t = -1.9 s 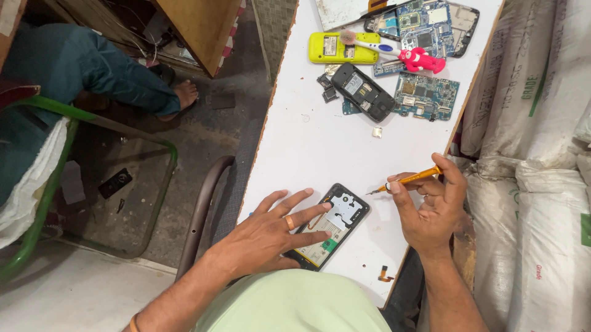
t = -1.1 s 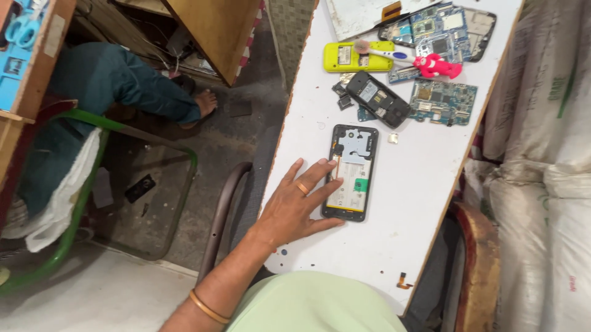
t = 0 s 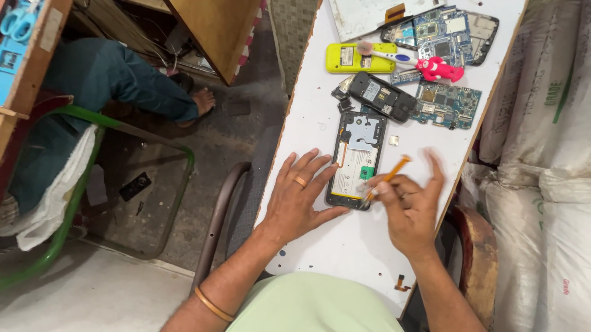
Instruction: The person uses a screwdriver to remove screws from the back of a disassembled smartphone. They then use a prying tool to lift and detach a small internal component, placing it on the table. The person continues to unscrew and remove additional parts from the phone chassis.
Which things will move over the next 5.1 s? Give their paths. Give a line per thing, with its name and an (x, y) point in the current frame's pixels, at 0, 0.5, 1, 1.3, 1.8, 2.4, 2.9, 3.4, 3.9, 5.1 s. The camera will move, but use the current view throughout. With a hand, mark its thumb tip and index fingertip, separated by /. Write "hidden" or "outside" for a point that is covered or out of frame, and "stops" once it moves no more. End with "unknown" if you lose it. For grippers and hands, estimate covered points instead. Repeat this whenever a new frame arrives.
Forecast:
opened black smartphone: (356, 160) (356, 160) (357, 160) (357, 161) (370, 169) (363, 180) stops
orange precision screwdriver: (388, 178) (398, 185) (395, 183) (405, 180) (412, 176) (460, 167) (464, 170) (460, 169) (440, 178) (422, 179)
left hand: (344, 212)/(335, 168) (346, 214)/(335, 167) (346, 214)/(336, 167) (346, 216)/(337, 173) (326, 207)/(342, 183) (349, 220)/(334, 189) (345, 216)/(334, 187) unknown
right hand: (384, 186)/(415, 154) (390, 194)/(414, 166) (380, 195)/(412, 162) (387, 188)/(425, 162) (397, 186)/(433, 156) (440, 171)/(495, 156) (446, 174)/(498, 155) (441, 174)/(490, 155) (423, 177)/(458, 168) (410, 177)/(439, 171)

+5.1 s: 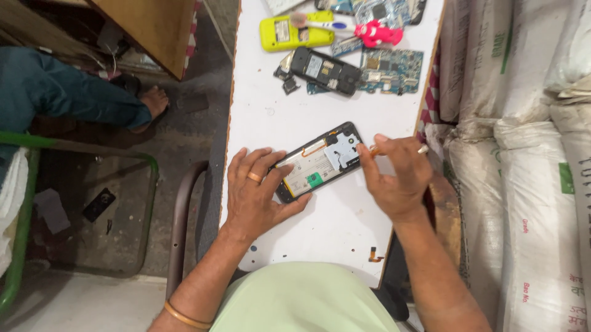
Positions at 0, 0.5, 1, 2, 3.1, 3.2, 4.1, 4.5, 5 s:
orange precision screwdriver: (374, 149) (418, 130) (382, 139) (403, 135) (402, 142) (404, 141) (399, 148) (389, 148) (401, 143)
right hand: (364, 149)/(387, 139) (396, 135)/(446, 101) (361, 151)/(383, 111) (396, 139)/(423, 102) (392, 142)/(422, 113) (392, 143)/(422, 114) (381, 148)/(414, 122) (372, 149)/(403, 132) (380, 149)/(421, 121)

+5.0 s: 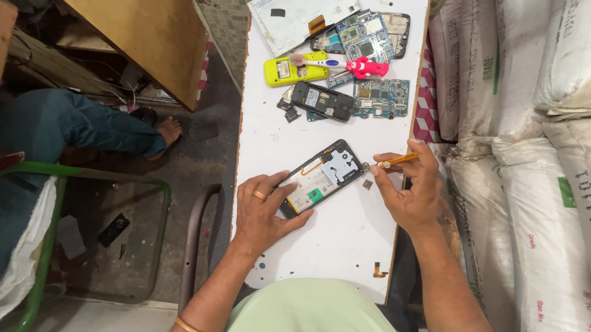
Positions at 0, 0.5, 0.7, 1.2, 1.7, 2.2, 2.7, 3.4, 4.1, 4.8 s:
orange precision screwdriver: (393, 161) (382, 167) (380, 170) (383, 165) (386, 165) (394, 158) (401, 152) (394, 154) (381, 166) (382, 161)
right hand: (375, 168)/(409, 141) (366, 170)/(391, 150) (367, 178)/(389, 159) (369, 175)/(393, 153) (370, 175)/(394, 151) (374, 166)/(411, 136) (380, 159)/(421, 124) (376, 161)/(413, 129) (367, 172)/(385, 151) (368, 167)/(391, 149)

